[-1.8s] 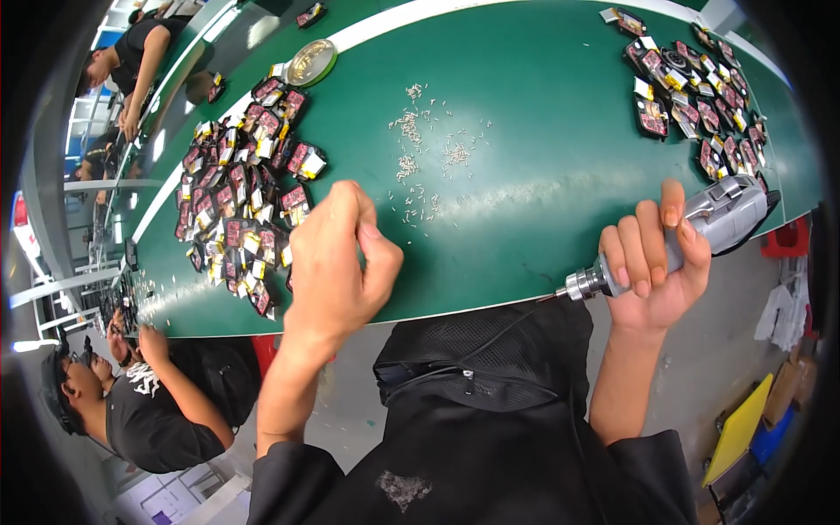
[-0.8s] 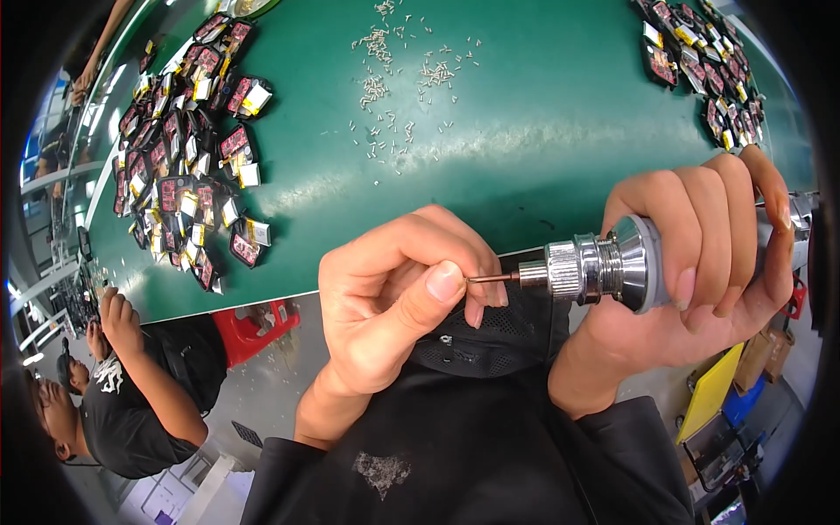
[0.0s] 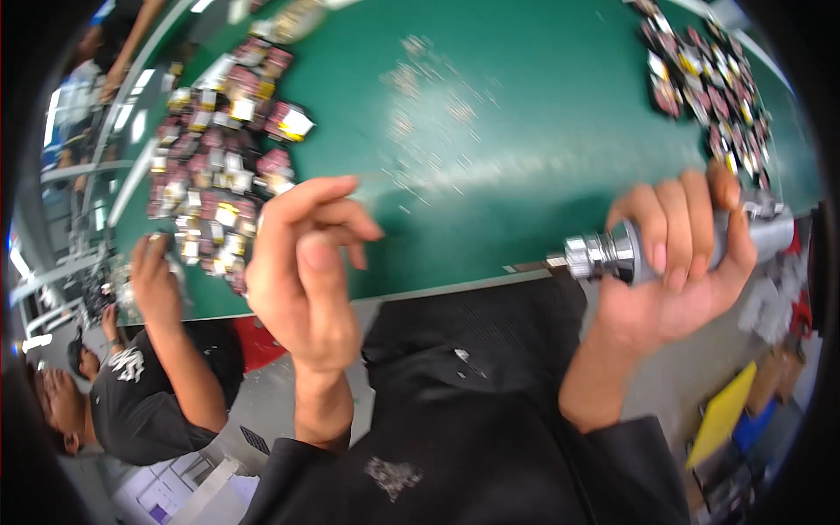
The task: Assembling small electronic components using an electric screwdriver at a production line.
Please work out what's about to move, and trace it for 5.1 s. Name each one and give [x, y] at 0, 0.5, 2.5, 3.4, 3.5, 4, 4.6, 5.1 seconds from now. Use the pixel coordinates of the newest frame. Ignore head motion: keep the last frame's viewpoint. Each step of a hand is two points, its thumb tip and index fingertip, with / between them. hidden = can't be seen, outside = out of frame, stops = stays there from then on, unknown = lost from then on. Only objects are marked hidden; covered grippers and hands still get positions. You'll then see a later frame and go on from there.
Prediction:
grey electric screwdriver: [682, 245] [677, 219] [728, 283] [704, 210] [715, 204] [742, 252] [688, 219] [693, 223]
black electronic module with battery: hidden [188, 79] [592, 230] [597, 231] [597, 226] [346, 212] hidden hidden
tiny silver screw: [509, 269] [523, 248] [613, 274] hidden hidden hidden hidden hidden
left hand: [310, 218]/[346, 183] [188, 86]/[172, 99] [547, 260]/[572, 216] [549, 256]/[575, 216] [552, 255]/[577, 214] [349, 248]/[328, 218] [337, 172]/[338, 144] [377, 151]/[377, 145]
right hand: [746, 211]/[737, 195] [689, 194]/[680, 191] [795, 283]/[789, 258] [761, 186]/[736, 190] [756, 172]/[734, 182] [786, 268]/[777, 240] [705, 203]/[693, 194] [708, 209]/[695, 204]

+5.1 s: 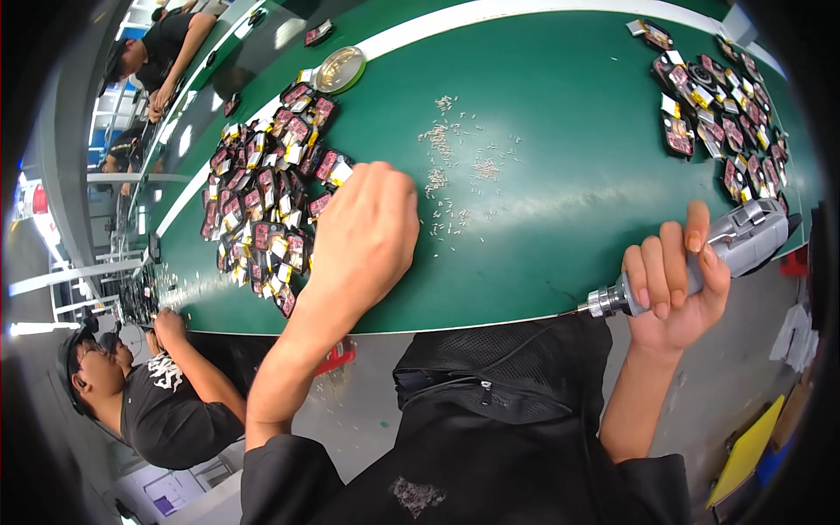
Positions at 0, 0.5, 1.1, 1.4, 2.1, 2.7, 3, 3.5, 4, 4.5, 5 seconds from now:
grey electric screwdriver: [696, 262] [675, 286] [639, 309] [642, 319] [678, 267] [681, 258] [683, 270] [675, 319] [660, 318] [635, 319] [641, 315]
black electronic module with battery: hidden hidden hidden hidden hidden [209, 128] [267, 64] [548, 246] [558, 259] [579, 274] [583, 272]
tiny silver screw: hidden [488, 301] [491, 330] [504, 328] [542, 283] [525, 289] [528, 316] [533, 360] [521, 369] hidden hidden
left hand: [404, 198]/[403, 193] [473, 294]/[471, 293] [482, 319]/[494, 327] [496, 319]/[493, 324] [211, 116]/[206, 112] [215, 129]/[206, 131] [269, 72]/[272, 43] [518, 270]/[564, 243] [527, 265]/[556, 242] [537, 285]/[570, 260] [530, 297]/[570, 264]
right hand: [712, 247]/[698, 244] [727, 261]/[714, 251] [725, 275]/[709, 248] [731, 314]/[718, 276] [706, 234]/[698, 229] [678, 236]/[663, 242] [680, 242]/[668, 250] [687, 304]/[676, 302] [661, 315]/[651, 311] [610, 318]/[596, 315] [609, 316]/[593, 312]

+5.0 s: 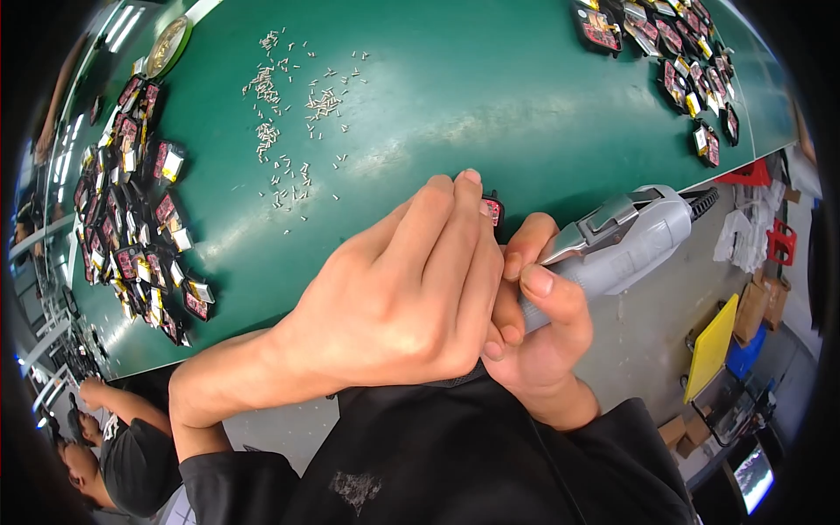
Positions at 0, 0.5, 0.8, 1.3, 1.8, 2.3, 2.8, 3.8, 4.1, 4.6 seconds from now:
grey electric screwdriver: [584, 262] [683, 291] [684, 231] [659, 216] [635, 222] [678, 188] [663, 178] [657, 248] [640, 255] [641, 209]
black electronic module with battery: [491, 213] [500, 233] [489, 233] [495, 237] [490, 218] hidden hidden hidden hidden hidden
tiny silver screw: hidden hidden hidden hidden hidden hidden hidden [408, 302] [392, 311] [382, 276]
left hand: [425, 257]/[468, 207] [445, 264]/[478, 217] [429, 263]/[459, 221] [441, 262]/[463, 226] [442, 283]/[458, 236] [86, 277]/[69, 256] [246, 106]/[239, 89] [388, 291]/[385, 285] [385, 312]/[391, 308] [196, 269]/[210, 227]
right hand: [537, 269]/[514, 267] [722, 293]/[702, 277] [793, 217]/[771, 177] [766, 179]/[728, 179] [691, 230]/[657, 196] [713, 164]/[699, 141] [670, 157]/[653, 142] [788, 223]/[768, 178] [771, 226]/[750, 175] [741, 170]/[721, 137]

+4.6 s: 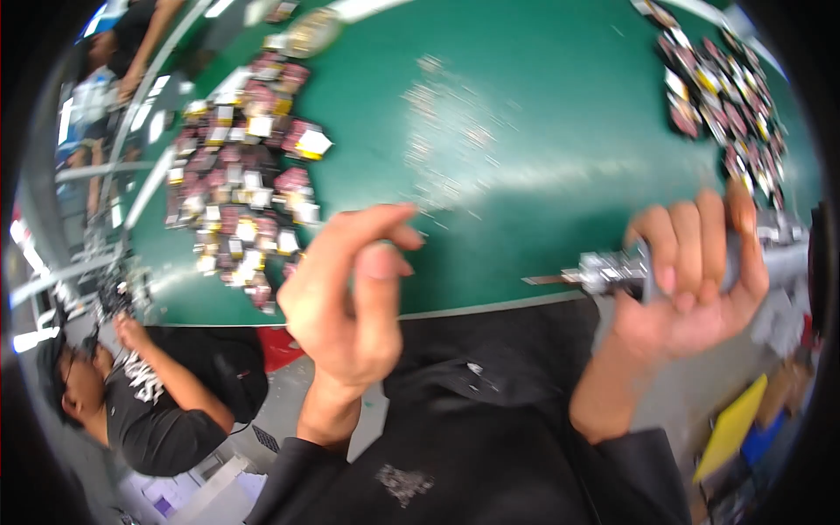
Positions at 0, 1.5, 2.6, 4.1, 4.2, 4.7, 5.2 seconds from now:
grey electric screwdriver: [696, 262] [694, 261] [663, 302] [702, 260] [718, 282] [705, 230] [704, 237]
black electronic module with battery: hidden [552, 219] [593, 258] [595, 254] [596, 267] hidden hidden
left hand: [380, 235]/[395, 207] [492, 230]/[563, 186] [541, 283]/[578, 249] [545, 300]/[569, 257] [547, 308]/[565, 266] [224, 190]/[202, 167] [420, 142]/[426, 120]
right hand: [756, 242]/[747, 221] [707, 247]/[697, 243] [632, 302]/[616, 293] [714, 285]/[706, 268] [713, 319]/[712, 294] [721, 210]/[702, 168] [723, 217]/[713, 220]

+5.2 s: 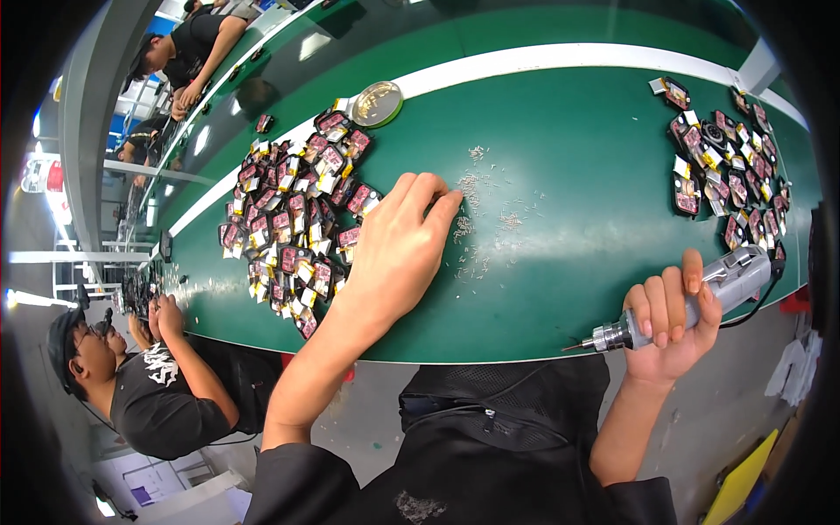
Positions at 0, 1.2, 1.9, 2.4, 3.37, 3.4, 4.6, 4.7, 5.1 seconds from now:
grey electric screwdriver: [689, 302] [662, 357] [660, 357] [666, 342] [684, 300] [686, 301] [671, 366] [662, 369] [673, 364]
black electronic module with battery: hidden hidden hidden hidden [231, 153] [230, 151] [613, 305] [610, 316] [603, 328]
tiny silver screw: hidden [520, 367] [527, 363] [538, 344] [557, 325] [559, 326] [539, 394] hidden hidden
left hand: [447, 215]/[453, 197] [511, 365]/[518, 375] [521, 357]/[530, 369] [531, 338]/[538, 342] [233, 156]/[231, 147] [232, 156]/[229, 146] [578, 313]/[606, 290] [574, 324]/[603, 304] [561, 332]/[596, 309]
right hand: [708, 283]/[697, 287] [736, 344]/[729, 333] [732, 347]/[724, 332] [727, 325]/[715, 315] [706, 282]/[698, 285] [707, 281]/[699, 283] [668, 354]/[657, 355] [653, 356]/[642, 354] [682, 356]/[667, 350]

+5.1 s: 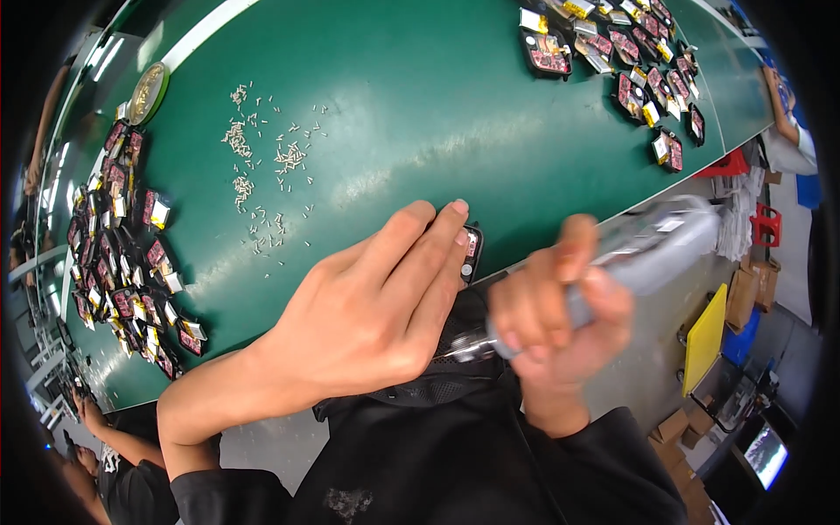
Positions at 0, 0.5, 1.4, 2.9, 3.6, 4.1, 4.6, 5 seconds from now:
grey electric screwdriver: [591, 282] [633, 222] [611, 242] [624, 220] [653, 315] [645, 311] [683, 280] [705, 270]
tiny silver screw: hidden hidden hidden hidden [441, 342] [440, 354] [492, 314] [546, 283]
left hand: [415, 272]/[449, 231] [415, 285]/[444, 239] [425, 303]/[438, 251] [244, 221]/[245, 202] [436, 348]/[436, 335] [414, 345]/[438, 353] [474, 321]/[475, 318] [514, 53]/[563, 42]
right hand: [602, 267]/[575, 266] [738, 198]/[703, 182] [684, 235]/[652, 245] [643, 192]/[624, 200] [758, 307]/[745, 298] [748, 299]/[734, 288] [730, 260]/[718, 269] [731, 246]/[725, 252]

